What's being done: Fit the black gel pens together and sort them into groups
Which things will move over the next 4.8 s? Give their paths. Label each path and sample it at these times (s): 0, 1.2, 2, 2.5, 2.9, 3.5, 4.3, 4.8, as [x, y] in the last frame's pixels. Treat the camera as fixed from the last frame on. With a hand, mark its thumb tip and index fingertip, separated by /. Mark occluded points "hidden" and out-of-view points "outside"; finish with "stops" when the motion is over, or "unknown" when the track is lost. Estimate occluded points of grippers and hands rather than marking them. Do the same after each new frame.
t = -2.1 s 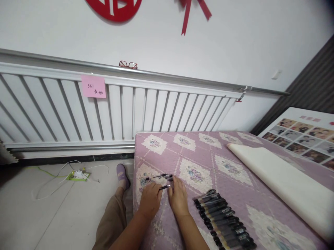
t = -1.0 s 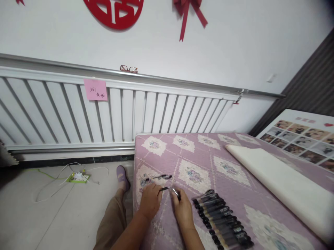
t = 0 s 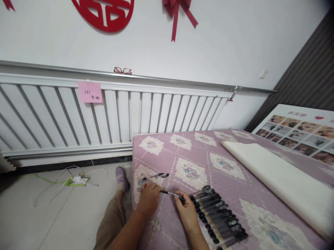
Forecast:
black gel pen: [162, 192] [164, 196] [166, 196] [166, 191] [174, 189] [202, 193] [199, 192] [199, 192]
clear and black pen cap: [180, 198] [175, 199] [175, 199] [175, 191] [182, 188] [208, 190] [206, 188] [206, 188]
left hand: [158, 191]/[163, 190] [161, 195]/[164, 198] [162, 196]/[165, 196] [160, 193]/[163, 192] [168, 193]/[171, 193] [198, 194]/[200, 194] [190, 191]/[192, 193] [152, 177]/[152, 176]
right hand: [174, 195]/[174, 194] [172, 198]/[170, 196] [173, 198]/[171, 197] [182, 212]/[181, 203] [183, 225]/[178, 221] [186, 228]/[180, 218] [184, 222]/[178, 223] unknown

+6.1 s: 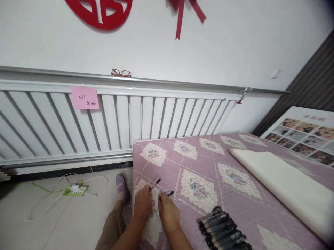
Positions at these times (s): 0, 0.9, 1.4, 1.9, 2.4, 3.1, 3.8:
black gel pen: [155, 185] [167, 231] [169, 242] [169, 244] [171, 246] [174, 249] [173, 249]
left hand: [150, 191]/[151, 190] [156, 235]/[161, 234] [159, 242]/[163, 242] [159, 242]/[164, 243] [159, 242]/[164, 243] outside outside
right hand: [161, 200]/[158, 200] outside/[196, 247] outside/[189, 249] outside outside outside outside

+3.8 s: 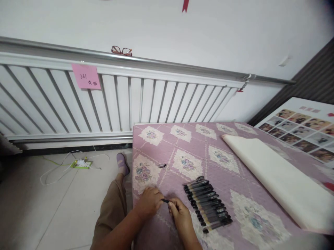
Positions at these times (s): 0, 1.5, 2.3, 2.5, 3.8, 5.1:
left hand: [163, 201]/[163, 201] [163, 199]/[163, 200] [161, 197]/[164, 194] [160, 196]/[163, 197] stops
right hand: [170, 201]/[168, 205] [169, 201]/[167, 202] [173, 199]/[172, 200] [173, 200]/[172, 202] [171, 201]/[170, 199] [171, 200]/[171, 204]

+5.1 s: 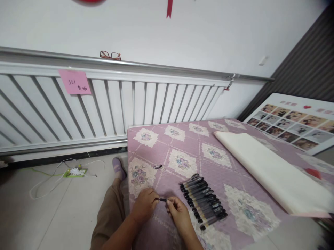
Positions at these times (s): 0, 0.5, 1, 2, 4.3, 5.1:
black gel pen: [161, 199] [152, 185] [152, 183] [161, 197] [161, 194] [158, 194]
clear and black pen cap: [159, 167] [159, 167] [164, 177] [179, 202] hidden [165, 193]
small silver pen tip: [168, 201] [158, 181] [157, 179] [168, 197] hidden hidden
left hand: [157, 199]/[159, 201] [149, 189]/[152, 186] [148, 188]/[152, 185] [155, 199]/[160, 196] [157, 197]/[159, 197] [154, 196]/[157, 197]
right hand: [167, 200]/[167, 204] [166, 190]/[165, 189] [156, 172]/[153, 165] [177, 203]/[175, 198] unknown

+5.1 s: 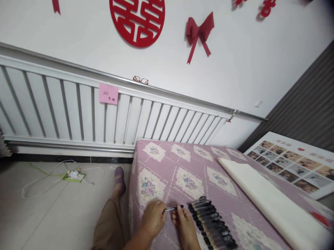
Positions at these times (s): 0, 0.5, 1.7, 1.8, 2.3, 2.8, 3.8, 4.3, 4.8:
black gel pen: [170, 209] [173, 212] [172, 213] [172, 213] [178, 218] [186, 212] [203, 210] [202, 207] [202, 207]
clear and black pen cap: [178, 208] [182, 211] [181, 212] [182, 213] [190, 220] [196, 211] [212, 206] stops
left hand: [164, 212]/[167, 212] [169, 215]/[169, 216] [167, 215]/[169, 217] [167, 215]/[169, 213] [167, 217]/[168, 219] [178, 214]/[178, 215] [194, 216]/[195, 212] [169, 229]/[171, 220] [183, 205]/[180, 183]
right hand: [177, 205]/[176, 212] [180, 210]/[180, 211] [174, 210]/[172, 212] [175, 211]/[173, 214] [182, 221]/[180, 220] [188, 239]/[182, 238] [200, 240]/[190, 241] [192, 238]/[186, 236] [208, 221]/[213, 201]

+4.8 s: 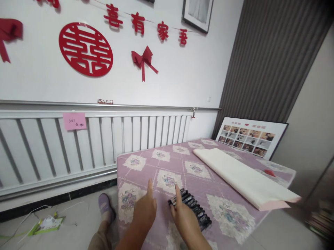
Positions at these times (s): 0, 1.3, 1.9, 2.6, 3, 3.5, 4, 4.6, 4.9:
black gel pen: [176, 197] [176, 197] [176, 197] [182, 194] [183, 194] [158, 213] [161, 225] [160, 220] [160, 219]
clear and black pen cap: [183, 192] [183, 192] [183, 192] [185, 192] [185, 192] [165, 214] [166, 226] [166, 219] [165, 217]
left hand: [152, 200]/[148, 181] [143, 227]/[147, 218] [145, 222]/[148, 216] [185, 204]/[184, 202] [186, 202]/[184, 202] [153, 213]/[157, 213] [155, 224]/[161, 224] stops
right hand: [175, 206]/[177, 187] [161, 236]/[158, 223] [164, 236]/[159, 228] [166, 229]/[161, 227] unknown

